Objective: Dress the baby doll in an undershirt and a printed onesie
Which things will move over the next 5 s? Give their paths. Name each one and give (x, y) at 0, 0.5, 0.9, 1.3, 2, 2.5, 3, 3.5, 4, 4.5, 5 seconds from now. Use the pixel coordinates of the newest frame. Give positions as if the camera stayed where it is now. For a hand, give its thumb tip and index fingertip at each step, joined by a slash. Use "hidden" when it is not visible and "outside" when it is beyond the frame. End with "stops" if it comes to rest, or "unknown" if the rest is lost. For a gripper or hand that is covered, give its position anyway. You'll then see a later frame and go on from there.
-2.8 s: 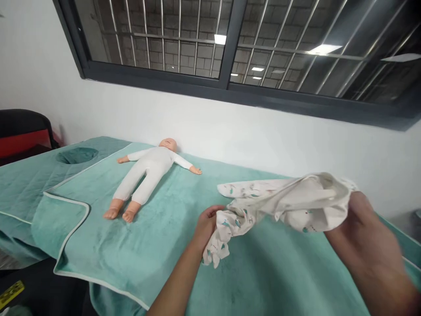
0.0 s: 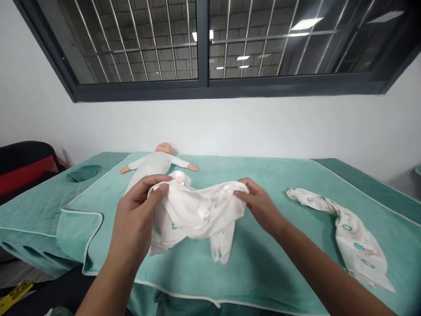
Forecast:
white baby shirt with printed sleeves: (199, 212) (217, 219) (217, 219) (208, 244) (219, 228) (226, 233) (218, 207) (217, 199) (217, 196) (215, 192) (213, 193)
left hand: (167, 184)/(167, 180) (156, 183)/(156, 183) (178, 197)/(179, 196) (183, 195)/(180, 203) (158, 207)/(170, 196) (170, 187)/(168, 182) (205, 194)/(207, 192) (208, 185)/(204, 176) (208, 182)/(206, 178) (190, 214)/(201, 206) (188, 213)/(194, 212)
right hand: (234, 191)/(236, 191) (280, 171)/(282, 172) (277, 199)/(261, 191) (206, 209)/(207, 215) (264, 198)/(261, 197) (282, 193)/(277, 191) (222, 197)/(221, 189) (223, 183)/(225, 175) (223, 181)/(223, 177) (234, 215)/(232, 206) (240, 214)/(237, 215)

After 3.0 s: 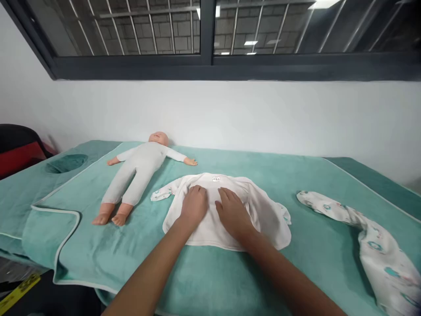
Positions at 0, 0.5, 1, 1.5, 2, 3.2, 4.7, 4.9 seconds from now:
white baby shirt with printed sleeves: (217, 211) (216, 200) (217, 196) (214, 194) (211, 195) (216, 199) stops
left hand: (202, 196)/(205, 193) (206, 184)/(203, 173) (207, 180)/(205, 175) (183, 219)/(197, 210) (180, 219)/(188, 216) (172, 180)/(174, 180) (166, 182)/(167, 181) (166, 182)/(166, 181)
right hand: (222, 200)/(221, 189) (223, 183)/(227, 173) (224, 179)/(224, 174) (236, 224)/(234, 211) (244, 223)/(240, 222) (195, 185)/(194, 180) (278, 171)/(279, 172) (281, 170)/(281, 169)

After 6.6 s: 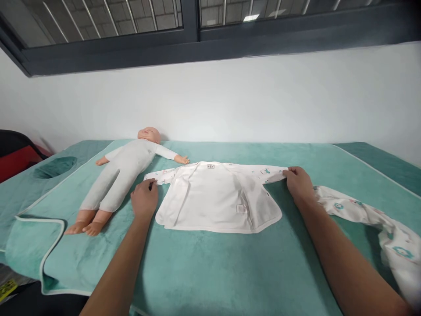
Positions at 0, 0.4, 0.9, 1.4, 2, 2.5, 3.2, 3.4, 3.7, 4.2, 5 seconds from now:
white baby shirt with printed sleeves: (212, 197) (212, 197) (212, 198) (212, 199) (210, 199) (212, 194) (207, 197) (204, 197) (204, 199) (205, 196) (209, 197)
left hand: (154, 184)/(156, 180) (171, 183)/(173, 175) (170, 182)/(173, 181) (168, 183)/(169, 185) (162, 179)/(165, 176) (153, 180)/(158, 174) (151, 183)/(158, 177) (151, 183)/(158, 177) (151, 183)/(158, 178) (153, 182)/(159, 179) (155, 182)/(161, 180)
right hand: (284, 172)/(285, 172) (252, 174)/(249, 166) (250, 176)/(249, 170) (251, 177)/(250, 170) (253, 179)/(251, 172) (188, 184)/(188, 174) (207, 193)/(213, 179) (210, 217)/(212, 194) (237, 240)/(229, 214) (247, 223)/(233, 217) (208, 192)/(216, 179)

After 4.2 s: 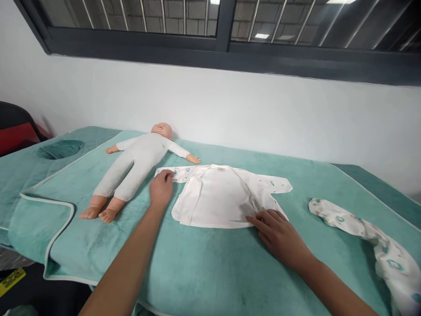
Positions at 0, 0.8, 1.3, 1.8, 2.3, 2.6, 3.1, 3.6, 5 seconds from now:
right hand: (260, 226)/(246, 219) (221, 193)/(228, 181) (222, 196)/(232, 183) (200, 187)/(200, 176) (188, 221)/(190, 198) (193, 207)/(194, 190) (224, 182)/(231, 173) (221, 194)/(228, 181) (219, 200)/(226, 186)

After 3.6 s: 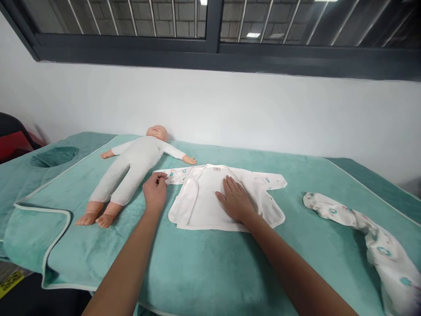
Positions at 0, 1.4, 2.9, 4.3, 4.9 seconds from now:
white baby shirt with printed sleeves: (217, 197) (216, 198) (184, 183) (207, 212) (204, 207)
baby doll with white body: (142, 154) (142, 154) (140, 150) (235, 191) (232, 184)
left hand: (162, 181)/(167, 177) (162, 181)/(167, 177) (124, 152)/(134, 156) (209, 185)/(213, 185) (189, 178)/(190, 176)
right hand: (218, 193)/(224, 180) (216, 200)/(222, 186) (151, 129)/(150, 135) (198, 170)/(198, 164) (193, 169)/(193, 169)

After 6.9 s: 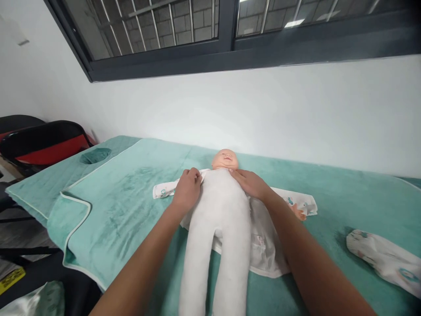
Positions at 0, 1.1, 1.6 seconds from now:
white baby shirt with printed sleeves: (258, 235) (217, 222) (217, 214)
baby doll with white body: (222, 202) (226, 211) (226, 210)
left hand: (198, 177)/(200, 180) (209, 205)/(216, 202) (234, 200)/(248, 192)
right hand: (230, 170)/(228, 177) (243, 178)/(238, 178) (243, 179)/(238, 177)

